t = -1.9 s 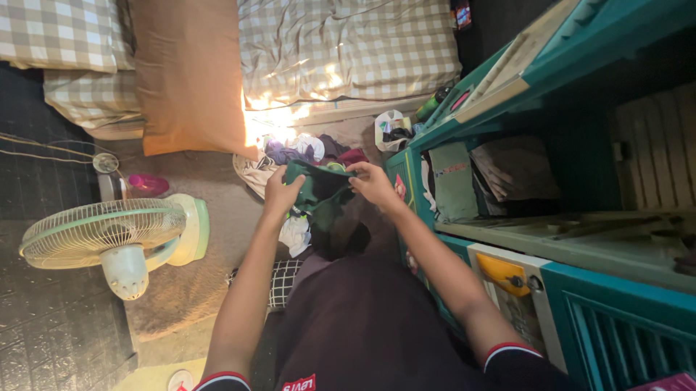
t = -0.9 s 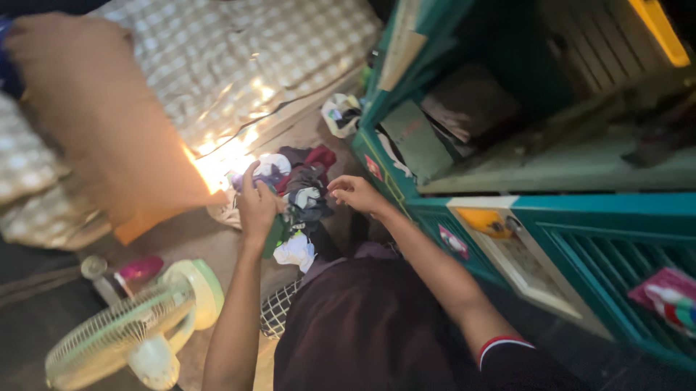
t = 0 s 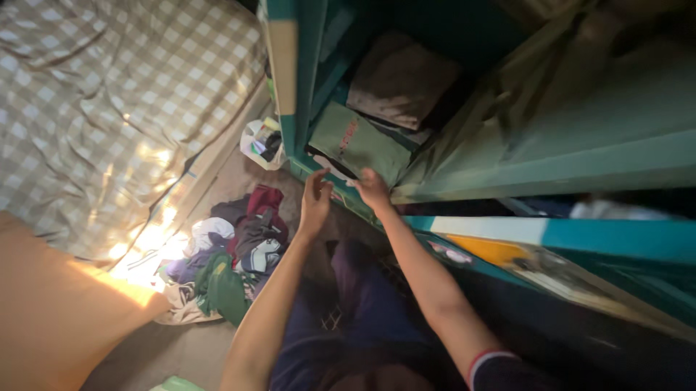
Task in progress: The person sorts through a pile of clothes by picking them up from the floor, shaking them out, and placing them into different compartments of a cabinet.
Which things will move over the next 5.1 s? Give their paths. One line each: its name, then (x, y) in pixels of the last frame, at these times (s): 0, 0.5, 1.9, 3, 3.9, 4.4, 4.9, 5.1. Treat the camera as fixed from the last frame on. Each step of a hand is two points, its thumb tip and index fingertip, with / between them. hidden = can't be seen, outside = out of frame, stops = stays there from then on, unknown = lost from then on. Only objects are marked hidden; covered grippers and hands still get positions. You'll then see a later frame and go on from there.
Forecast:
light green underwear: (360, 144) (360, 134) (286, 259) (228, 340) (223, 317) (228, 323) (240, 329) (246, 301)
left hand: (328, 185)/(324, 171) (329, 181)/(331, 174) (242, 320)/(242, 309) outside outside outside outside outside
right hand: (353, 179)/(360, 167) (373, 152)/(378, 154) (235, 356)/(205, 313) outside (213, 390)/(216, 374) (218, 331)/(210, 302) (204, 380)/(209, 370) (188, 354)/(195, 363)

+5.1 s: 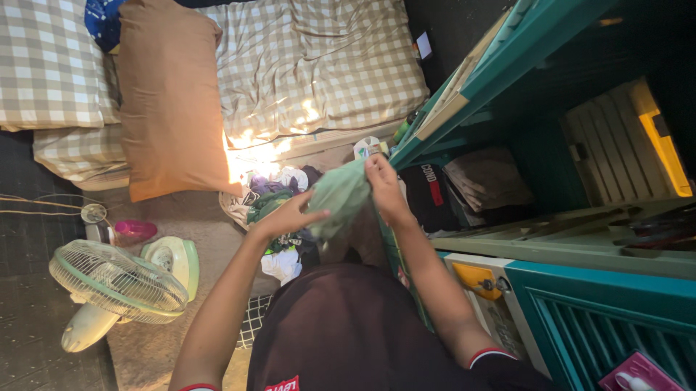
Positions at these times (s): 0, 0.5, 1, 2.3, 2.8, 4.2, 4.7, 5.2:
light green underwear: (341, 194) (335, 193) (318, 208) (302, 227) stops
black underwear with red and white logo: (427, 195) (427, 195) (427, 195) (427, 195) (427, 195) (429, 188) (377, 187) (325, 184)
left hand: (326, 213)/(326, 196) (287, 204)/(289, 195) (276, 211)/(274, 200) (423, 188)/(434, 176) (429, 189)/(426, 186) (441, 191)/(448, 163) (391, 148)/(389, 140) (282, 162)/(281, 157)
right hand: (368, 162)/(363, 169) (371, 167)/(373, 167) (354, 197)/(351, 187) (438, 210)/(437, 207) (429, 205)/(442, 198) (454, 172)/(450, 172) (393, 207)/(406, 178) (381, 182)/(383, 177)

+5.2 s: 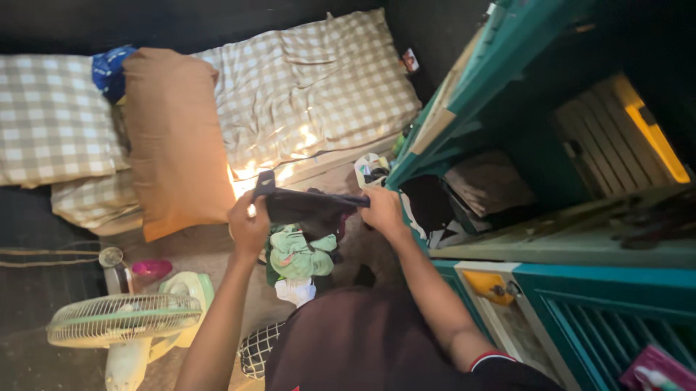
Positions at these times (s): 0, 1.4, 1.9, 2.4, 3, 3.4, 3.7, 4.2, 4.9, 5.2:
black underwear with red and white logo: (311, 210) (359, 235) (329, 222) (329, 235) (338, 246) (334, 239) (340, 245) (337, 245) (331, 222) (313, 226)
left hand: (263, 196)/(262, 192) (345, 229)/(352, 210) (318, 215)/(319, 212) (325, 220)/(327, 227) (317, 241)/(319, 226) (317, 221)/(318, 229) (321, 226)/(322, 224) (327, 240)/(329, 231) (310, 219)/(302, 215) (285, 242)/(268, 226)
right hand: (362, 204)/(363, 199) (364, 249)/(350, 219) (350, 230)/(351, 218) (338, 247)/(343, 219) (361, 228)/(362, 225) (343, 240)/(342, 229) (347, 230)/(342, 228) (346, 230)/(337, 225) (359, 212)/(354, 200) (345, 208)/(347, 206)

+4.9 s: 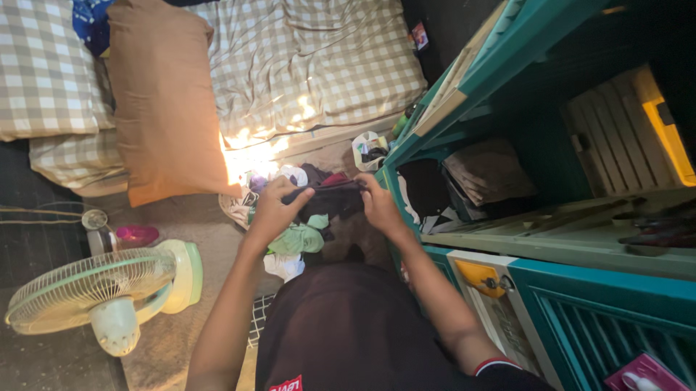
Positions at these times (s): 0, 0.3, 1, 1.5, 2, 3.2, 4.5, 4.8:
black underwear with red and white logo: (331, 200) (312, 203) (286, 215) (285, 209) (324, 202) stops
black boxer briefs with gray waistband: (424, 188) (424, 188) (424, 188) (424, 188) (424, 188) (424, 188) (436, 189) (409, 174)
left hand: (312, 195)/(304, 190) (284, 217)/(267, 199) (223, 221)/(224, 217) (229, 210)/(226, 209) (316, 154)/(319, 132) (409, 180)/(411, 178) (414, 173)/(419, 149) (411, 178)/(413, 149)
right hand: (363, 190)/(358, 178) (348, 185)/(350, 183) (327, 188)/(324, 180) (330, 198)/(328, 180) (380, 189)/(383, 176) (443, 201)/(445, 201) (491, 167)/(485, 169) (470, 157)/(466, 158)

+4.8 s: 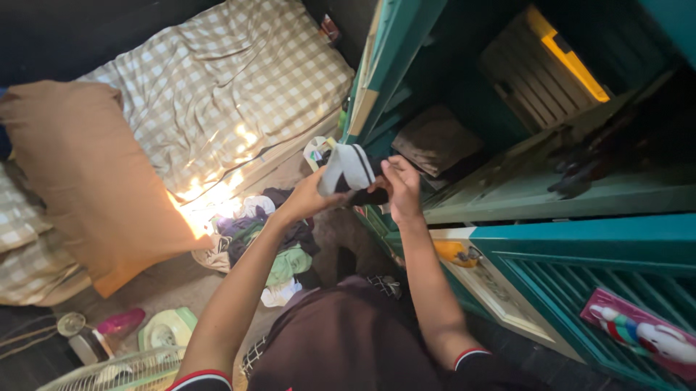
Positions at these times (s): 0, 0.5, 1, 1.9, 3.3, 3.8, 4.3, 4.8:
black boxer briefs with gray waistband: (353, 177) (283, 193) (273, 214) (320, 225) (283, 231) (290, 223) (285, 218) (295, 218)
left hand: (341, 199)/(335, 169) (277, 200)/(278, 188) (260, 229)/(244, 209) (282, 245)/(278, 243) (227, 274)/(212, 265) (197, 258)/(195, 260) (199, 257)/(196, 251) (232, 272)/(229, 261)
right hand: (385, 164)/(383, 166) (327, 198)/(322, 194) (272, 264)/(269, 242) (321, 230)/(315, 214) (319, 212)/(322, 201) (330, 205)/(332, 203) (325, 199)/(326, 209) (334, 192)/(330, 201)

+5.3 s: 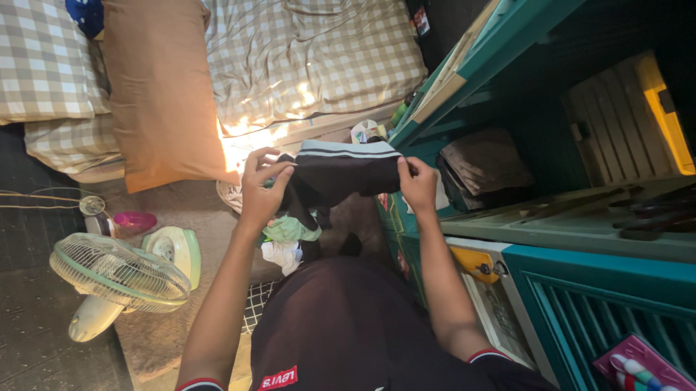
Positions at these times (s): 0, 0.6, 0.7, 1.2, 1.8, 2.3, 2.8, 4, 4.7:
black boxer briefs with gray waistband: (343, 174) (323, 185) (323, 185) (324, 184) (311, 180) (306, 187) (309, 191) (334, 196) (320, 189)
left hand: (291, 171)/(292, 165) (303, 171)/(302, 164) (305, 172)/(303, 165) (287, 167)/(284, 160) (274, 162)/(271, 158) (277, 169)/(274, 163) (281, 170)/(279, 163) (343, 207)/(312, 180) (301, 183)/(301, 173)
right hand: (401, 157)/(403, 161) (355, 211)/(358, 196) (349, 211)/(354, 183) (366, 188)/(372, 190) (354, 196)/(343, 190) (347, 203)/(340, 199) (345, 219)/(332, 207) (350, 180)/(358, 180) (347, 172)/(349, 171)

